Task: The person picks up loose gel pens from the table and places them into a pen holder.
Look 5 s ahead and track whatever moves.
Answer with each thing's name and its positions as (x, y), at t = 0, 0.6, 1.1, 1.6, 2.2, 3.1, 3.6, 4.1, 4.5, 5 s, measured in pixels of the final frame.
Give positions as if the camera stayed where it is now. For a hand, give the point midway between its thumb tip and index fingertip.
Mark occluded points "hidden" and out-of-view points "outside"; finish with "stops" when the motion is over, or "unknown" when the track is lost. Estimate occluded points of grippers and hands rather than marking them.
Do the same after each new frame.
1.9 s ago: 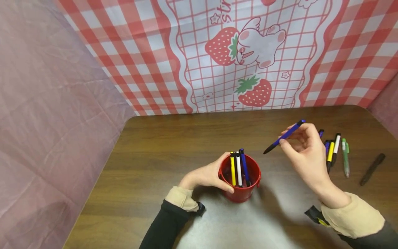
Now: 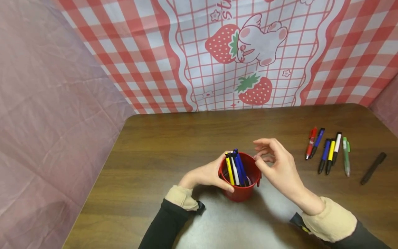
red gel pen: (311, 143) (311, 143) (311, 143) (311, 144) (309, 143) (312, 140) (317, 132) (312, 128) (306, 131) (291, 134)
right hand: (259, 150) (295, 136) (314, 131) (315, 135) (313, 137) (315, 131) (319, 123) (314, 123) (305, 125) (296, 125)

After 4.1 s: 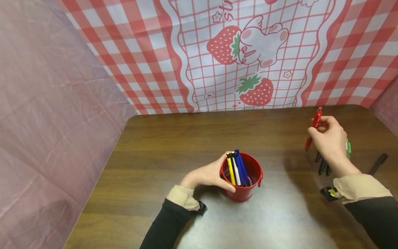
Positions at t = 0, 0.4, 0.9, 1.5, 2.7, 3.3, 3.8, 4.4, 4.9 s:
red gel pen: (313, 129) (307, 131) (292, 134) (278, 141) (245, 168) stops
right hand: (315, 123) (306, 125) (297, 126) (291, 127) (245, 153) (247, 151) (280, 141) (324, 130) (326, 138)

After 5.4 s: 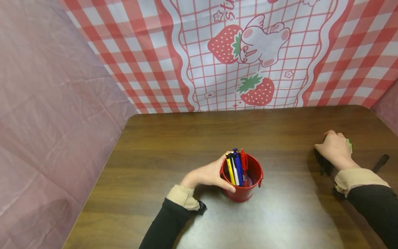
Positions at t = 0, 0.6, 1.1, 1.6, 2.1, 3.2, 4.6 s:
blue gel pen: (323, 141) (322, 136) (318, 139) (319, 139) (316, 135) (288, 137) (252, 163)
right hand: (323, 141) (324, 141) (321, 141) (322, 133) (316, 130) (289, 134) (252, 153)

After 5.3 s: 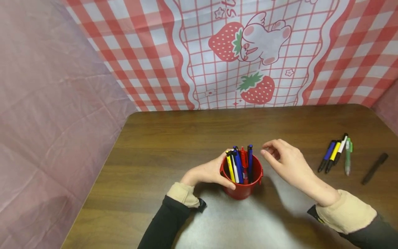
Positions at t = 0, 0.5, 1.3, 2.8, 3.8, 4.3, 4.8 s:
blue gel pen: (327, 156) (326, 153) (325, 151) (324, 143) (292, 142) (268, 155) (259, 160)
right hand: (266, 150) (318, 142) (326, 149) (324, 139) (295, 137) (271, 149) (261, 153)

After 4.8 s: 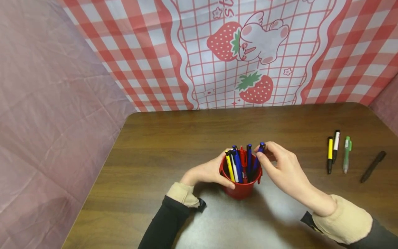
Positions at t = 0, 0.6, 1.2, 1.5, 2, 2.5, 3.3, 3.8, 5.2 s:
yellow gel pen: (330, 155) (330, 155) (330, 155) (330, 155) (329, 155) (327, 156) (328, 151) (329, 147) (306, 132)
right hand: (260, 152) (258, 156) (272, 144) (308, 133) (325, 145) (324, 147) (333, 147) (332, 149) (314, 124)

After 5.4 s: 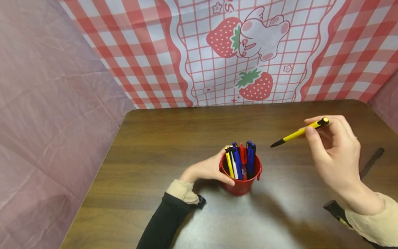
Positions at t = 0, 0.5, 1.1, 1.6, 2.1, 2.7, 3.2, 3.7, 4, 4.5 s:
yellow gel pen: (300, 132) (275, 147) (258, 159) (253, 165) stops
white gel pen: (338, 136) (338, 136) (338, 136) (338, 136) (338, 136) (335, 140) (334, 141) (332, 140) (328, 140) (332, 133)
right hand: (309, 124) (285, 136) (262, 149) (258, 154) (269, 146) (321, 127) (338, 133) (332, 139) (332, 140) (335, 133)

